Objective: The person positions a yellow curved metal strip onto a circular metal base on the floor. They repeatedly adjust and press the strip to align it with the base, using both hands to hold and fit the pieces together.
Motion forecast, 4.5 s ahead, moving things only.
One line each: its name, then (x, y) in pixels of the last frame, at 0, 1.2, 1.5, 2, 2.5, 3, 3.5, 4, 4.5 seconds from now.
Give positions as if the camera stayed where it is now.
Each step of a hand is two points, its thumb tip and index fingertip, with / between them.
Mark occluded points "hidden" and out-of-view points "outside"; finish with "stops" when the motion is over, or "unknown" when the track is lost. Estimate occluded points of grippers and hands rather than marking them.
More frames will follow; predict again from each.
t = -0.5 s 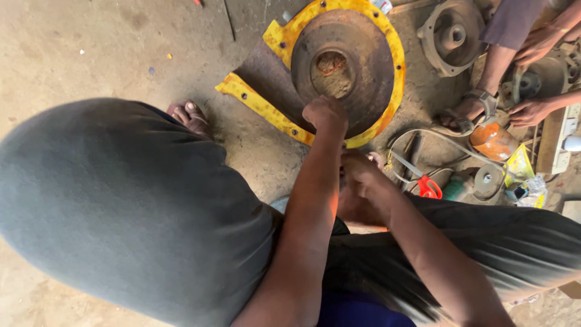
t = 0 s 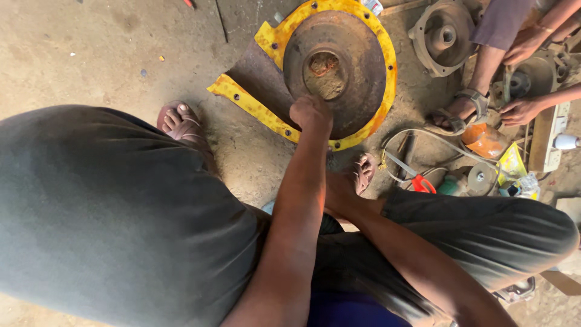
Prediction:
yellow curved gasket strip: (292, 134) (300, 137) (302, 138) (302, 138) (303, 140) (291, 136) (296, 142) stops
left hand: (321, 104)/(316, 104) (284, 90)/(280, 90) (261, 77)/(259, 80) (255, 78)/(257, 81) (268, 84)/(265, 83) (328, 131)/(321, 123) (338, 123)/(335, 125) (337, 132)/(332, 129) (340, 132)/(335, 129)
right hand: (314, 187)/(320, 183) (285, 175)/(325, 125) (262, 161)/(285, 114) (256, 148)/(284, 101) (282, 193)/(283, 141) (353, 177)/(346, 134) (398, 139)/(386, 104) (383, 148)/(364, 117) (397, 130)/(386, 93)

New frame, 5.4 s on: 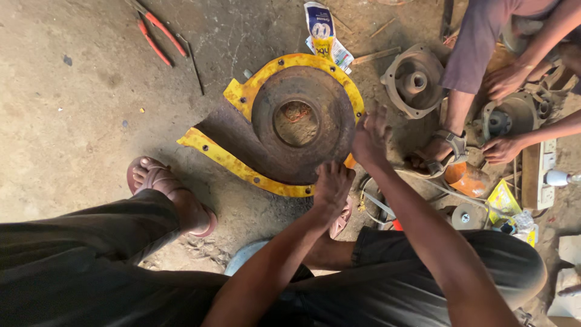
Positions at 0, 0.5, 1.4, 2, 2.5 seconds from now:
left hand: (333, 197)/(342, 174) (334, 185)/(340, 172) (340, 186)/(348, 168) (344, 187)/(350, 166) (349, 184)/(353, 169)
right hand: (359, 128)/(362, 101) (327, 107)/(368, 89) (294, 90)/(333, 49) (268, 119)/(264, 65) (263, 150)/(244, 106)

